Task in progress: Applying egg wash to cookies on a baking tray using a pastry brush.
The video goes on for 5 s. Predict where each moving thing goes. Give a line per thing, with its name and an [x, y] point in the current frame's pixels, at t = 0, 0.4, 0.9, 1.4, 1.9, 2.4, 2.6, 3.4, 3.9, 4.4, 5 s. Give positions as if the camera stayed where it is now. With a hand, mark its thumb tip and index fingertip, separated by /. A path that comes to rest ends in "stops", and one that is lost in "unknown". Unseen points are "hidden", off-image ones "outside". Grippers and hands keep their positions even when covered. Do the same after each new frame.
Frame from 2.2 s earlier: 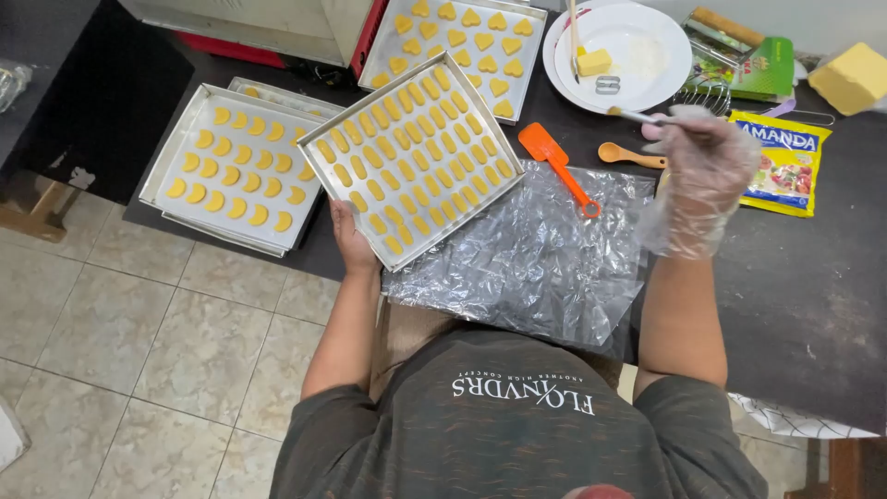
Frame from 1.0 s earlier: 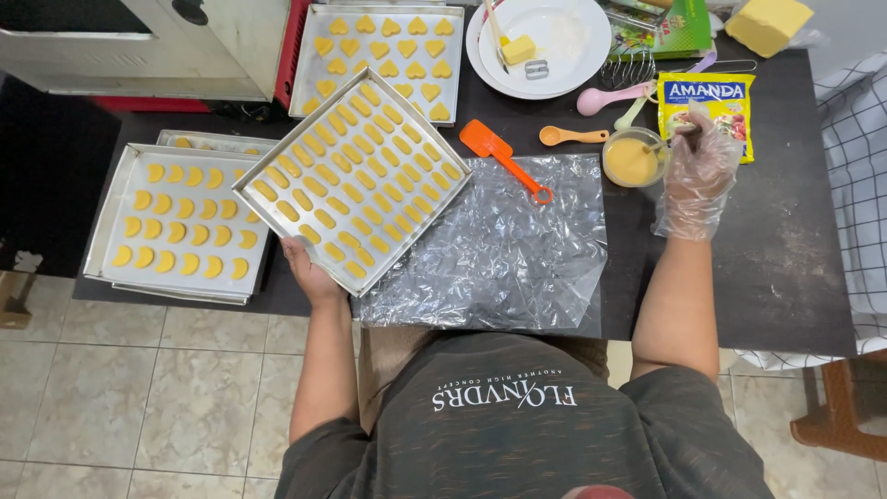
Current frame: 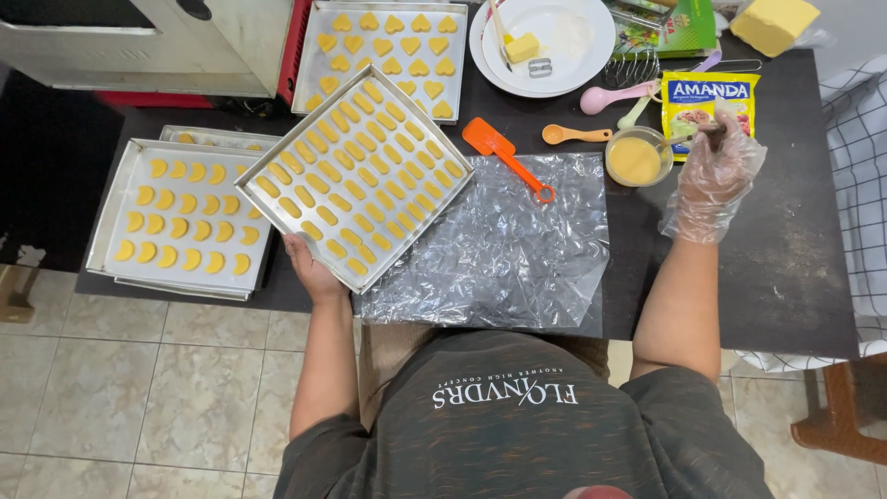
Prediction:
small pastry brush: [685, 137] [639, 115] [472, 161] [472, 174] [473, 177] [474, 180] [476, 175] [471, 182] [475, 170] stops
right hand: [710, 130]/[720, 114] [652, 121]/[667, 119] [481, 155]/[488, 163] [477, 167]/[476, 180] [495, 164]/[502, 190] [490, 170]/[498, 188] [495, 164]/[494, 178] [476, 171]/[487, 183] [494, 163]/[498, 179] [487, 165]/[492, 179] [491, 160]/[495, 169]

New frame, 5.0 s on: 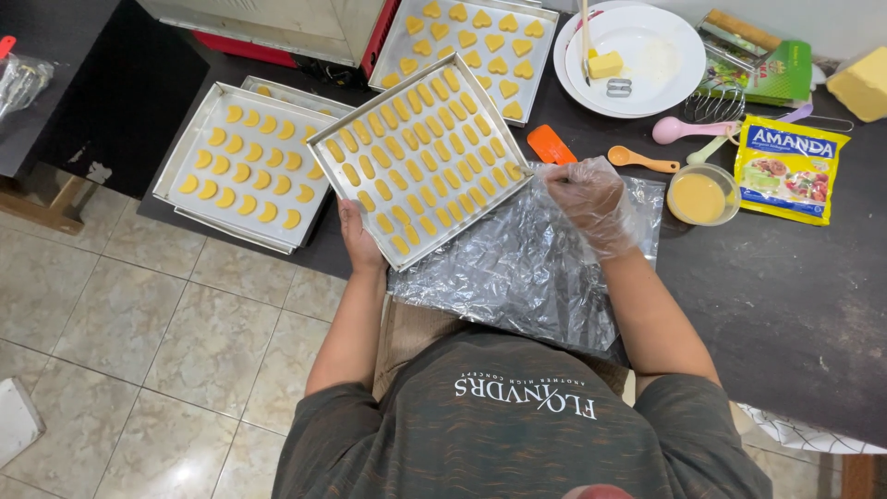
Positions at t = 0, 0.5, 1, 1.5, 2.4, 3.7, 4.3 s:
small pastry brush: [538, 173] [535, 176] [537, 179] [664, 113] [734, 190] [750, 185] [752, 192]
left hand: [345, 198]/[347, 172] [342, 199]/[346, 173] [342, 196]/[346, 168] [346, 200]/[350, 176] [346, 194]/[353, 170] [347, 188]/[364, 164] [346, 186]/[369, 161]
right hand: [557, 166]/[560, 176] [545, 172]/[544, 182] [552, 174]/[553, 186] [688, 116]/[699, 118] [774, 184]/[789, 169] [782, 186]/[793, 165] [794, 194]/[819, 170]

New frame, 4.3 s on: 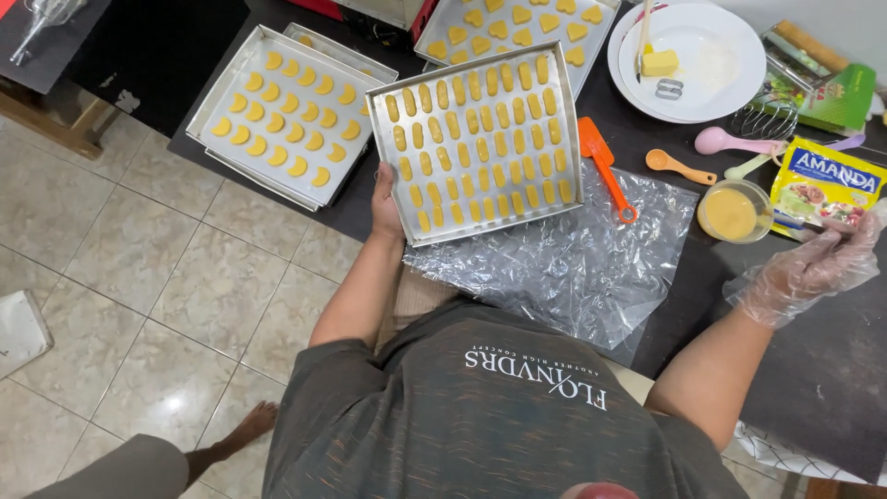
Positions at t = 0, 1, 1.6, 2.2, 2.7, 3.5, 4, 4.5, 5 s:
small pastry brush: [798, 226] [799, 230] [802, 227] [759, 156] [489, 168] [473, 177] [476, 187] [549, 152] [771, 166]
right hand: [842, 234]/[875, 214] [849, 239]/[882, 220] [857, 236]/[885, 227] [777, 172]/[785, 162] [513, 180]/[519, 175] [482, 198]/[483, 193] [476, 199]/[482, 196] [579, 151]/[583, 143] [831, 179]/[834, 173]

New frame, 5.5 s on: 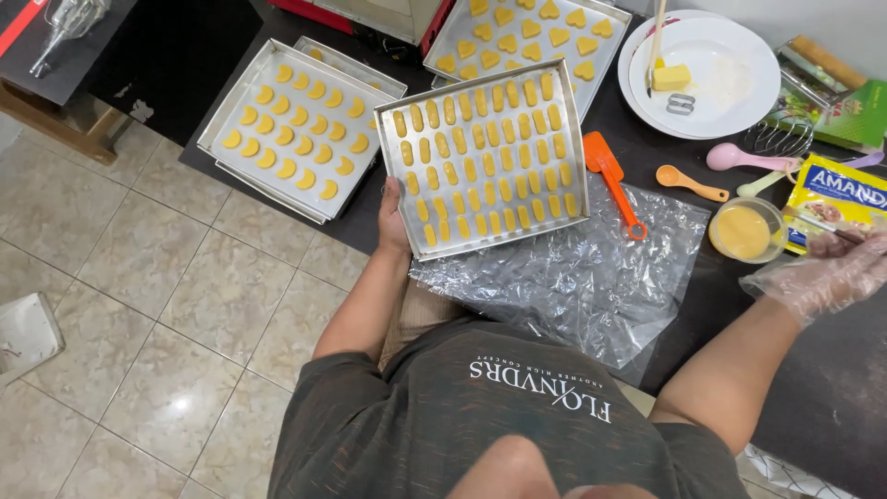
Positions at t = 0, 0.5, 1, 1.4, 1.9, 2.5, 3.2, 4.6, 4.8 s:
metal baking tray of finger-shaped cookies: [482, 159] [482, 162] [488, 170] [489, 170] [486, 174] [467, 162] [455, 158] stops
small pastry brush: [820, 225] [818, 225] [823, 223] [825, 229] [819, 233] [815, 231] [822, 231] [798, 233] [802, 229]
left hand: [393, 177]/[418, 152] [392, 174]/[420, 147] [395, 178]/[425, 149] [395, 178]/[423, 151] [393, 182]/[418, 155] [379, 184]/[398, 157] [366, 180]/[383, 154] [366, 180]/[390, 151] [365, 180]/[391, 151]
right hand: [884, 237]/[869, 234] [880, 233]/[868, 230] outside [885, 241]/[885, 229] [883, 243]/[880, 234] [882, 245]/[879, 236] [886, 252]/outside [840, 227]/[836, 223] [843, 218]/[835, 219]

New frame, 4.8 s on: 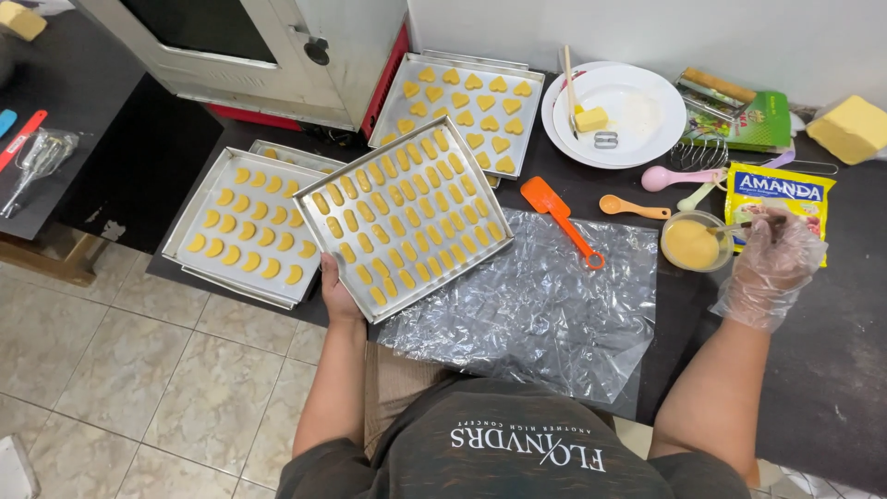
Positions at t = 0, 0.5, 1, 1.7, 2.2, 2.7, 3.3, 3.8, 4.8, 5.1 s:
small pastry brush: [737, 226] [744, 225] [587, 164] [428, 201] [426, 206] [438, 212] [522, 166] [453, 192] [465, 183] [504, 159]
right hand: [767, 209]/[763, 212] [769, 223]/[754, 221] [591, 173]/[607, 161] [441, 222]/[437, 219] [436, 231]/[434, 223] [434, 222]/[442, 226] [549, 175]/[555, 168] [471, 208]/[466, 208] [483, 191]/[482, 194] [521, 165]/[535, 154]

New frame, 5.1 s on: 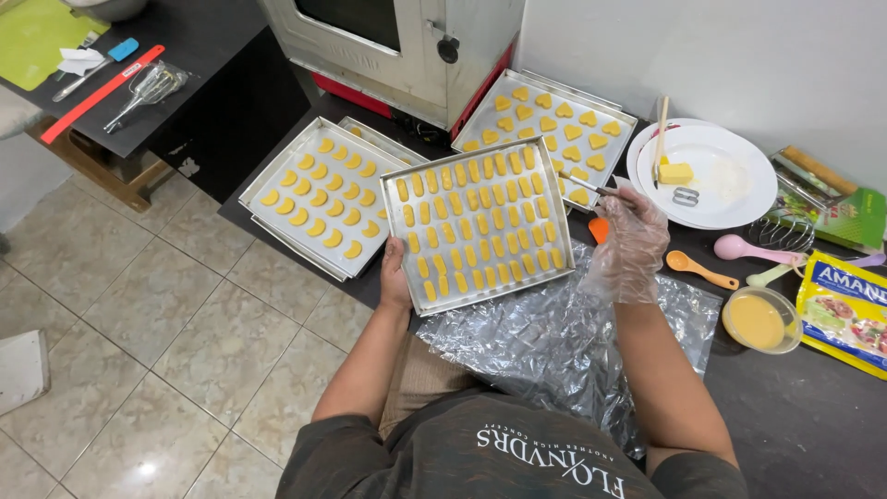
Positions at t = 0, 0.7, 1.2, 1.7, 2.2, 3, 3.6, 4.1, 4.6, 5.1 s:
small pastry brush: [590, 187] [527, 224] [526, 236] [508, 234] [445, 252] [446, 263] [766, 230] [832, 313] [814, 313] [798, 311]
right hand: [607, 197]/[622, 190] [542, 242]/[535, 235] [527, 252]/[530, 246] [522, 249]/[522, 247] [459, 281]/[454, 276] [470, 297]/[460, 285] [827, 247]/[845, 241] outside [846, 313]/[865, 327] [830, 306]/[831, 304]

